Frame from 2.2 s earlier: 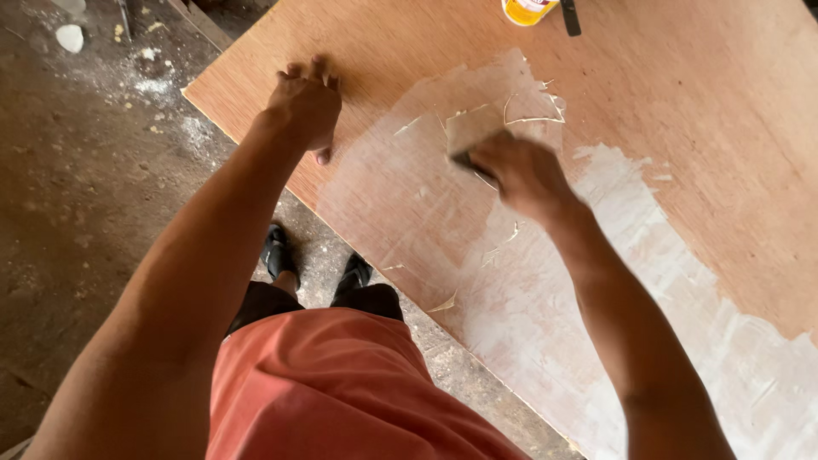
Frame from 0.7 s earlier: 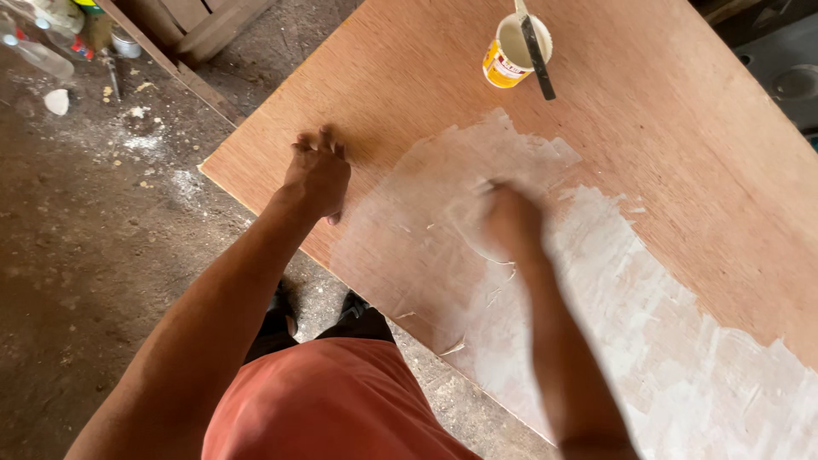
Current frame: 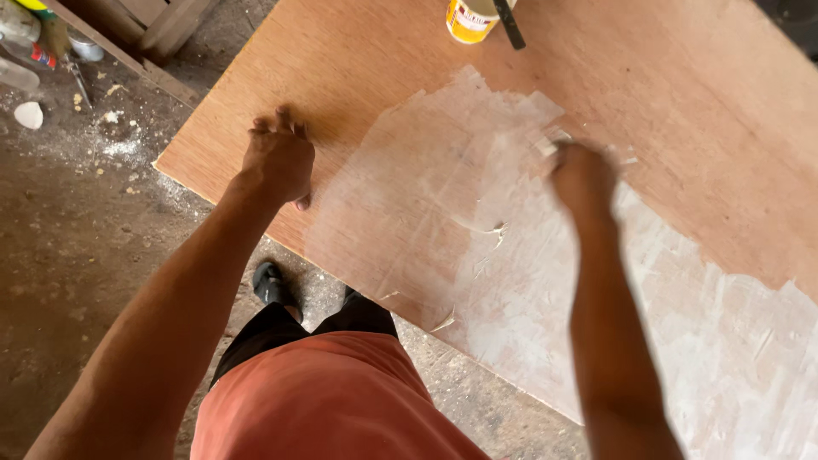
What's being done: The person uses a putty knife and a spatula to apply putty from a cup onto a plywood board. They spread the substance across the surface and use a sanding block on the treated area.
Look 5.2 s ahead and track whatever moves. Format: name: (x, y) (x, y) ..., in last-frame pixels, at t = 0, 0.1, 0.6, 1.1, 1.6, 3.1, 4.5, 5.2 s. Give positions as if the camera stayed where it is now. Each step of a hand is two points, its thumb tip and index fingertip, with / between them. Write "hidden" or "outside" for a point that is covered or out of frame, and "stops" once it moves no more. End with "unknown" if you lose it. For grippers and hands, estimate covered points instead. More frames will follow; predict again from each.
wide metal putty scraper: (552, 146) (560, 143) (561, 178) (475, 241) (461, 234) (434, 149) (493, 346) (372, 256)
left hand: (297, 207)/(298, 120) (303, 208)/(302, 119) (304, 210)/(304, 122) (302, 213)/(303, 122) (297, 214)/(295, 125) (297, 217)/(293, 127) (275, 184)/(291, 147) (182, 127)/(181, 81)
right hand: (522, 195)/(515, 179) (561, 175)/(554, 160) (566, 178)/(564, 171) (490, 242)/(482, 225) (502, 187)/(494, 174) (554, 113)/(544, 100) (492, 347)/(494, 348) (375, 263)/(374, 255)

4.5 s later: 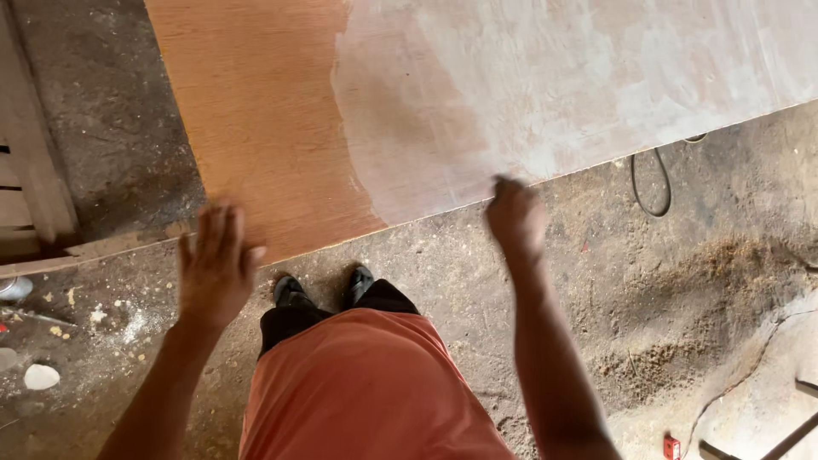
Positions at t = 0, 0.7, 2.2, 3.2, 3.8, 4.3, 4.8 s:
wide metal putty scraper: (502, 185) (385, 210) (297, 16) (291, 117) (344, 232) (296, 250) (239, 306)
left hand: (256, 246)/(231, 209) (127, 290)/(75, 261) (190, 208)/(176, 207) (199, 211)/(178, 220) (62, 248)/(70, 269) (114, 231)/(106, 240) (241, 319)/(229, 286)
right hand: (503, 186)/(503, 186) (393, 212)/(383, 209) (312, 19)/(288, 13) (326, 99)/(322, 92) (328, 231)/(344, 216) (289, 250)/(284, 243) (246, 302)/(255, 306)

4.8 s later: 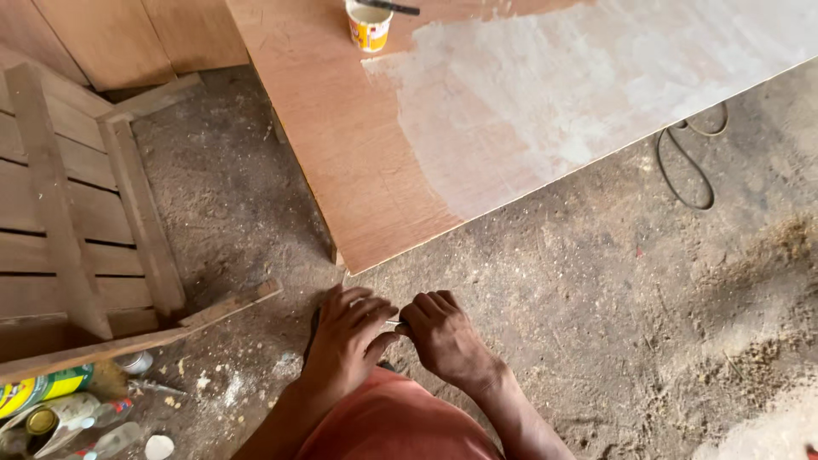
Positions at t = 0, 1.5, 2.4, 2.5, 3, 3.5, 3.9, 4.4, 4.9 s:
wide metal putty scraper: (397, 326) (212, 149) (212, 151) (214, 152) (215, 158) (209, 163) (193, 158) (187, 164) (188, 164)
narrow black-handled spatula knife: (386, 5) (375, 26) (386, 58) (385, 60) (341, 123) (378, 141) (373, 153) (365, 45) (380, 59)
left hand: (397, 337)/(392, 309) (192, 150)/(192, 162) (192, 153)/(193, 161) (193, 154)/(194, 164) (196, 160)/(190, 173) (186, 165)/(187, 176) (172, 161)/(171, 172) (167, 166)/(163, 178) (168, 169)/(165, 177)
right hand: (403, 322)/(408, 325) (418, 39)/(419, 47) (420, 77)/(424, 85) (420, 82)/(424, 89) (376, 160)/(368, 147) (412, 177)/(414, 169) (406, 202)/(397, 180) (412, 74)/(416, 77) (413, 64)/(417, 71)

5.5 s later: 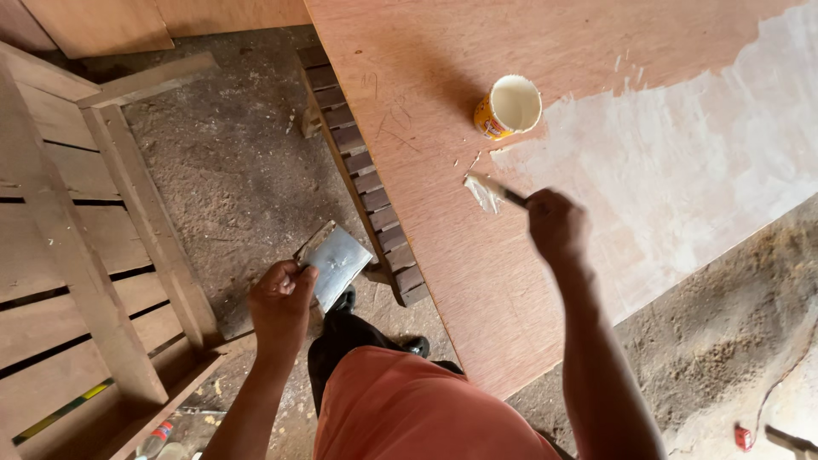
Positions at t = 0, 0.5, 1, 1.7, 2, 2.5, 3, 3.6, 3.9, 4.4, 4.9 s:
wide metal putty scraper: (334, 263) (347, 265) (374, 277) (529, 323) (582, 291) (527, 233) (433, 152) (423, 250) (383, 113) (439, 195) (474, 224)
narrow black-handled spatula knife: (502, 192) (513, 272) (520, 92) (487, 73) stops
left hand: (312, 267)/(314, 278) (326, 270)/(326, 276) (350, 280)/(349, 280) (447, 330)/(433, 308) (427, 351)/(393, 332) (432, 332)/(401, 318) (436, 322)/(396, 308) (440, 324)/(397, 306) stops
right hand: (535, 199)/(532, 202) (537, 287)/(528, 279) (537, 117)/(530, 104) (537, 330)/(531, 321) (600, 292)/(595, 292) (539, 232)/(533, 226) (445, 162)/(428, 152) (438, 238)/(408, 235) (398, 119)/(375, 111) (446, 202)/(421, 187) (482, 227)/(465, 223)

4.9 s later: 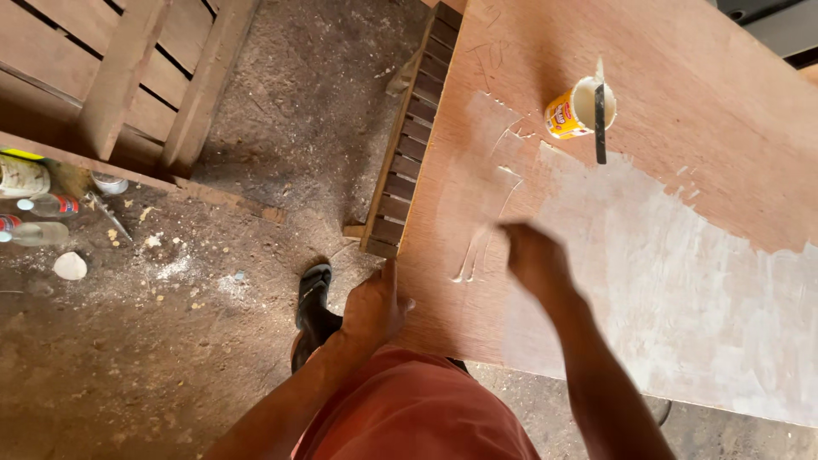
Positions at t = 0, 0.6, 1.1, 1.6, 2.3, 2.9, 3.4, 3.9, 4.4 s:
wide metal putty scraper: (507, 231) (538, 206) (535, 164) (484, 170) (482, 163) (502, 140) (450, 202) (481, 197) (482, 180)
left hand: (411, 301)/(389, 258) (413, 305)/(391, 251) (411, 291)/(397, 246) (454, 367)/(449, 272) (411, 289)/(392, 276) (410, 285)/(390, 275) (413, 282)/(394, 265) (413, 286)/(393, 273) (410, 288)/(390, 269)
right hand: (512, 238)/(500, 225) (540, 211)/(532, 201) (537, 170)/(532, 162) (492, 177)/(481, 165) (502, 175)/(469, 162) (520, 154)/(490, 141) (471, 222)/(444, 208) (489, 195)/(480, 186) (513, 176)/(502, 162)

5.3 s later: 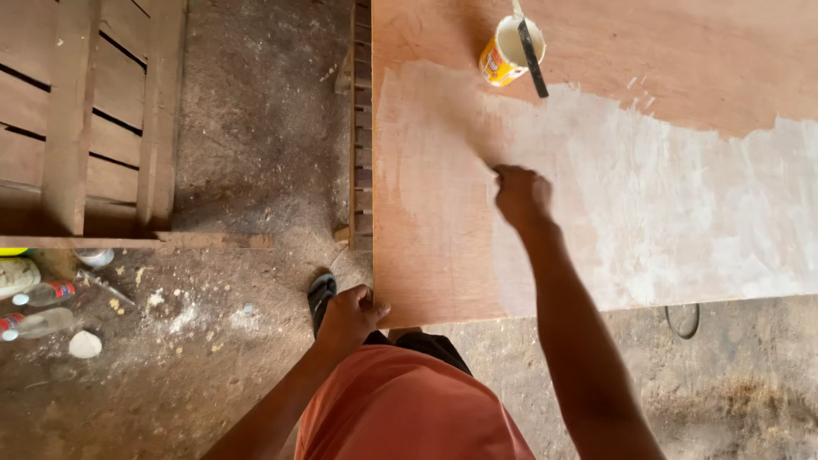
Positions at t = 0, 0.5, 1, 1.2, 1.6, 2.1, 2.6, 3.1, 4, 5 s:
wide metal putty scraper: (500, 172) (546, 300) (569, 329) (575, 321) (573, 273) (512, 124) (496, 172) (489, 164) (401, 219) (375, 219)
narrow black-handled spatula knife: (529, 47) (529, 47) (529, 47) (529, 47) (529, 47) (529, 47) (529, 47) (529, 47) (520, 31) (541, 115)
yellow and white putty cup: (511, 52) (511, 52) (511, 52) (511, 52) (511, 52) (511, 52) (511, 52) (511, 52) (503, 50) (526, 115)
left hand: (386, 302)/(372, 303) (384, 309)/(378, 302) (410, 359)/(405, 376) (409, 374)/(402, 364) (393, 327)/(376, 308) (388, 248)/(361, 221) (391, 246)/(365, 219) (391, 242)/(364, 214) (385, 232)/(381, 235) (359, 229)/(358, 233)
right hand: (501, 174)/(494, 166) (548, 306)/(540, 289) (586, 333)/(575, 313) (589, 327)/(582, 308) (589, 279)/(582, 261) (513, 133)/(506, 117) (520, 188)/(490, 172) (502, 176)/(480, 164) (493, 67)/(532, 12) (557, 137)/(571, 126)

